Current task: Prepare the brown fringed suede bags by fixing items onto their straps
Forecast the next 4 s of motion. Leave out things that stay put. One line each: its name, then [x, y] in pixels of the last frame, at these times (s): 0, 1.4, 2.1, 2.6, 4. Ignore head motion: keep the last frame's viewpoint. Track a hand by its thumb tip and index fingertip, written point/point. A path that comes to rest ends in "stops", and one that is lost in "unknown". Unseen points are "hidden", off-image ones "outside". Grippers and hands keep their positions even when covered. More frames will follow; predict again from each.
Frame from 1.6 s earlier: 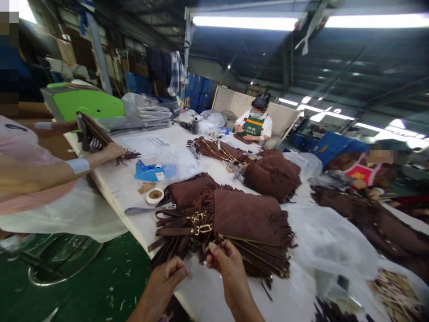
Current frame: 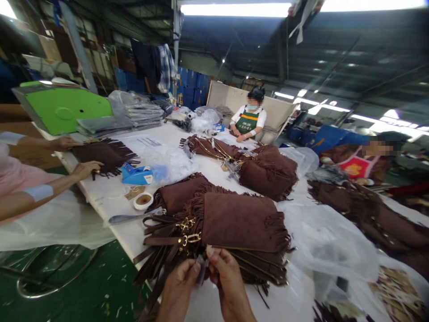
small clear plastic sleeve: [200, 273] [202, 263] [207, 266] [207, 271] [208, 267]
left hand: [202, 261]/[204, 268] [202, 248]/[205, 253] [206, 255]/[210, 252] [211, 249]/[211, 257] [209, 251]/[212, 259]
right hand: [210, 248]/[212, 261] [210, 260]/[207, 265] [216, 256]/[212, 261] stops

